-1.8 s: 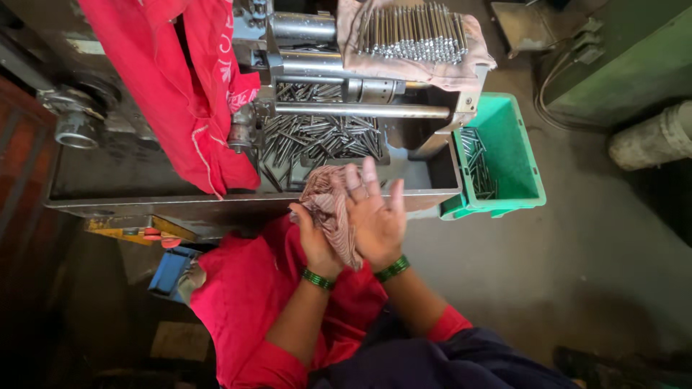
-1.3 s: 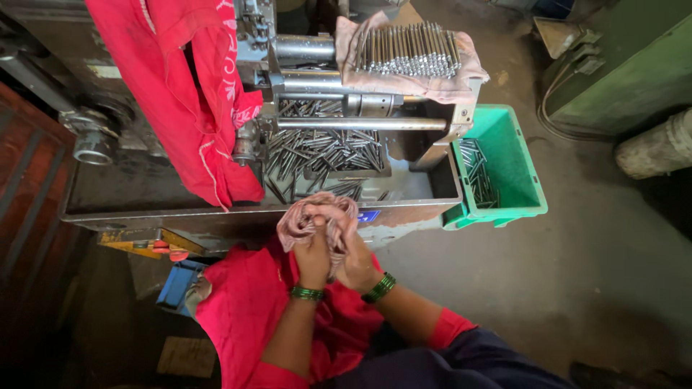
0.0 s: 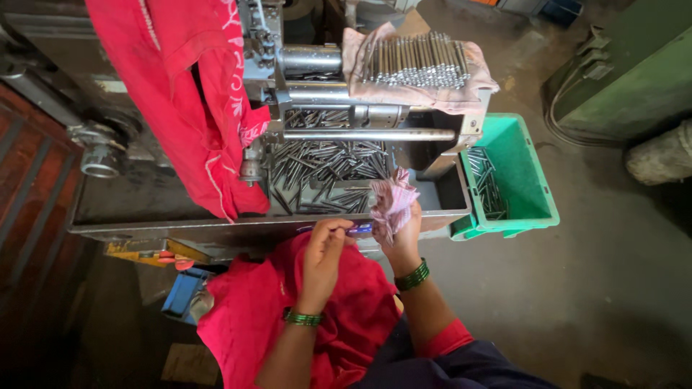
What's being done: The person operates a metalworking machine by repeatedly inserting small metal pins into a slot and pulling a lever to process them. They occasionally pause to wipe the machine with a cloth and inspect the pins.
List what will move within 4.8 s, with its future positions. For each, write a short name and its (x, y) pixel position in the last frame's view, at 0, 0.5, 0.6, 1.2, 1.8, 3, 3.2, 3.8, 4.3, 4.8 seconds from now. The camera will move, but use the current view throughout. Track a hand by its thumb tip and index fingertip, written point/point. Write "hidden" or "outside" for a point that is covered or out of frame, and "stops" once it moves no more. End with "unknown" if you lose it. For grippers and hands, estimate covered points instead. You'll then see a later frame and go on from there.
pink striped rag: (394, 203) (336, 211) (319, 214) (327, 222) (322, 221) (331, 220) (334, 220) (333, 222) stops
small steel pin: hidden hidden hidden hidden (318, 28) (273, 27) (272, 27) (311, 32) (269, 25) (293, 19)
left hand: (341, 231)/(350, 225) (344, 224)/(332, 196) (327, 215)/(324, 201) (308, 205)/(311, 197) (302, 204)/(305, 193) (311, 203)/(316, 192) (312, 202)/(318, 193) (308, 205)/(314, 194) (305, 207)/(311, 195) (305, 206)/(308, 195)
right hand: (407, 191)/(391, 183) (351, 217)/(330, 205) (342, 239)/(323, 219) (353, 40)/(365, 41) (324, 44)/(324, 44) (279, 36)/(259, 31) (279, 36)/(261, 32) (302, 13)/(314, 39) (268, 19)/(284, 43) outside

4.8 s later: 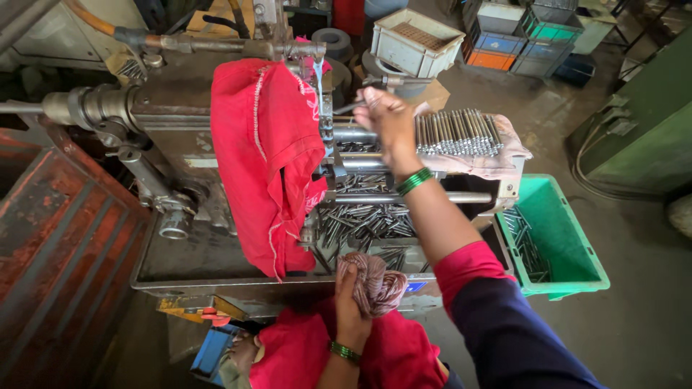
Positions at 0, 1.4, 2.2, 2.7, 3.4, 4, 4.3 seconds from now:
pink striped rag: (374, 284) (364, 278) (362, 276) (362, 273) (432, 250) (345, 233) (335, 255)
left hand: (352, 268)/(355, 256) (334, 268)/(344, 255) (325, 271)/(342, 249) (323, 281)/(333, 255) (336, 281)/(354, 259) (350, 252)/(332, 223) (325, 257)/(328, 244)
right hand: (369, 89)/(360, 91) (381, 105)/(336, 108) (505, 201)/(448, 202) (405, 287)/(409, 243) (447, 246)/(439, 236) (358, 252)/(354, 236) (341, 281)/(344, 241)

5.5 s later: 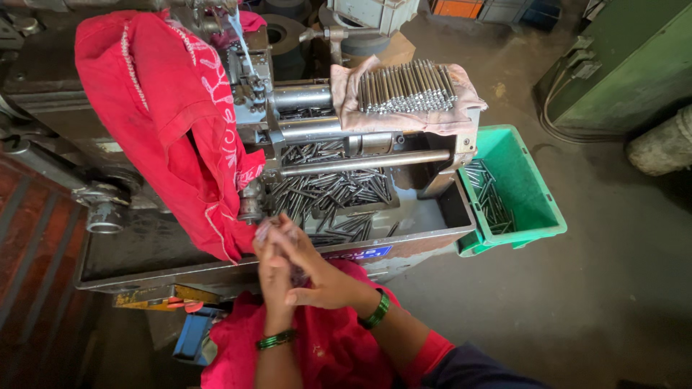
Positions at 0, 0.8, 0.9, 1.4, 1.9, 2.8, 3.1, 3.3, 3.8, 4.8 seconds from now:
pink striped rag: (277, 240) (308, 260) (307, 259) (298, 249) (298, 247) (310, 254) (306, 249) (305, 249) (304, 249) (299, 258)
left hand: (276, 259)/(278, 223) (325, 271)/(327, 249) (325, 271)/(330, 252) (319, 266)/(317, 253) (313, 259)/(316, 259) (327, 278)/(329, 243) (319, 272)/(329, 253) (318, 270)/(330, 252) (314, 263)/(325, 251) (272, 241)/(287, 234)
right hand: (282, 300)/(271, 250) (293, 318)/(274, 275) (290, 312)/(276, 262) (288, 328)/(266, 268) (301, 335)/(266, 276) (316, 349)/(298, 342) (306, 343)/(292, 338) (305, 338)/(293, 335) (301, 331)/(291, 330) (449, 64)/(456, 66)

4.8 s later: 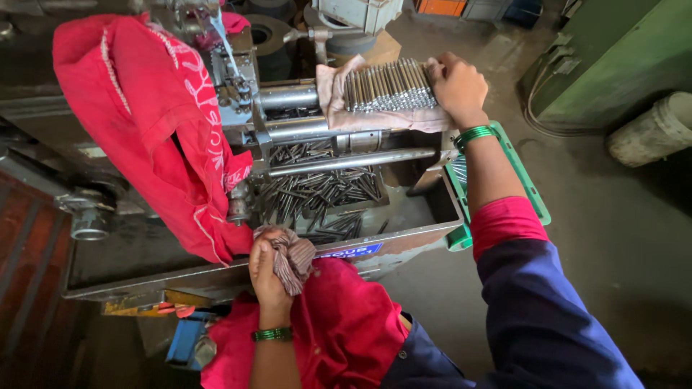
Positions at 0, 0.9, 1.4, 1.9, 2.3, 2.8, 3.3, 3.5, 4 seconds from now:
pink striped rag: (290, 258) (299, 257) (303, 248) (310, 240) (309, 242) (309, 241) (312, 244) (313, 244) (304, 248)
small steel pin: hidden (350, 58) (265, 94) (266, 64) (263, 95) (261, 85) (259, 76) (279, 75) (254, 76)
left hand: (263, 242)/(278, 234) (273, 240)/(289, 232) (281, 231)/(294, 223) (293, 224)/(305, 219) (293, 227)/(305, 219) (294, 225)/(306, 220) (294, 227)/(307, 222) (296, 227)/(308, 222) (287, 232)/(300, 225)
right hand: (432, 62)/(439, 64) (372, 50)/(365, 43) (244, 67)/(245, 76) (261, 78)/(259, 63) (246, 71)/(248, 81) (239, 80)/(228, 79) (261, 71)/(276, 83) (274, 53)/(274, 61) (267, 69)/(257, 70)

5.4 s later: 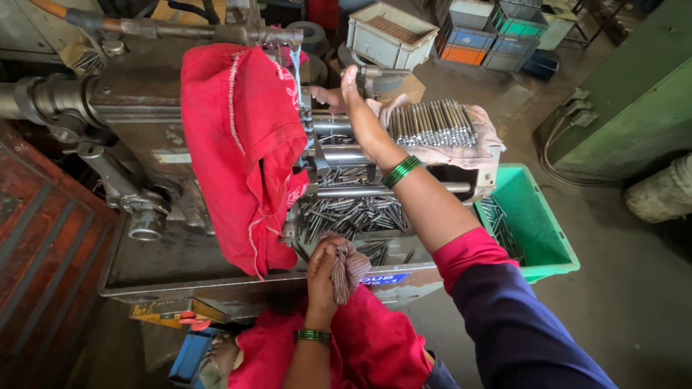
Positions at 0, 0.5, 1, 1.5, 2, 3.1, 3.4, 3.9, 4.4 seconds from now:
pink striped rag: (347, 268) (346, 270) (347, 272) (345, 270) (340, 267) (323, 278) (322, 280) (323, 281) (326, 272)
small steel pin: hidden hidden hidden (387, 120) (364, 223) (365, 231) stops
left hand: (329, 248)/(341, 242) (327, 248)/(339, 243) (327, 248)/(339, 243) (325, 248)/(337, 243) (317, 248)/(330, 242) (289, 258)/(302, 250) (288, 259)/(301, 251) (286, 258)/(302, 248) (302, 255)/(305, 241)
right hand: (354, 69)/(313, 86) (360, 115)/(367, 111) (391, 109)/(402, 102) (378, 133)/(379, 129) (362, 222)/(361, 219) (356, 231)/(354, 229) stops

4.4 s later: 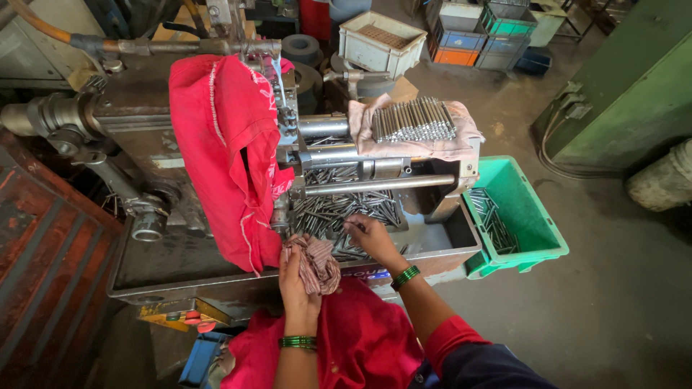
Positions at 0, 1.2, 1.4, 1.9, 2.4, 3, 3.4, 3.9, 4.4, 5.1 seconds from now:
pink striped rag: (317, 264) (336, 275) (334, 272) (306, 270) (318, 278) (351, 286) (359, 298) (367, 284) (354, 283) (382, 308)
small steel pin: (355, 226) (356, 226) (357, 225) (357, 225) (356, 224) (362, 208) (313, 222) (315, 189) (347, 172) (362, 196)
left hand: (294, 248)/(296, 235) (319, 263)/(318, 251) (323, 265)/(318, 252) (290, 264)/(307, 249) (299, 268)/(316, 262) (345, 275)/(360, 262) (341, 272)/(349, 261) (369, 277)/(358, 259) (362, 279)/(361, 281) (390, 289)/(393, 282)
right hand: (346, 226)/(345, 225) (347, 226)/(346, 227) (347, 224)/(347, 226) (347, 225)/(346, 225) (348, 223)/(346, 223) (371, 197)/(368, 193) (311, 227)/(312, 222) (315, 199)/(320, 192) (349, 176)/(349, 170) (364, 201)/(363, 195)

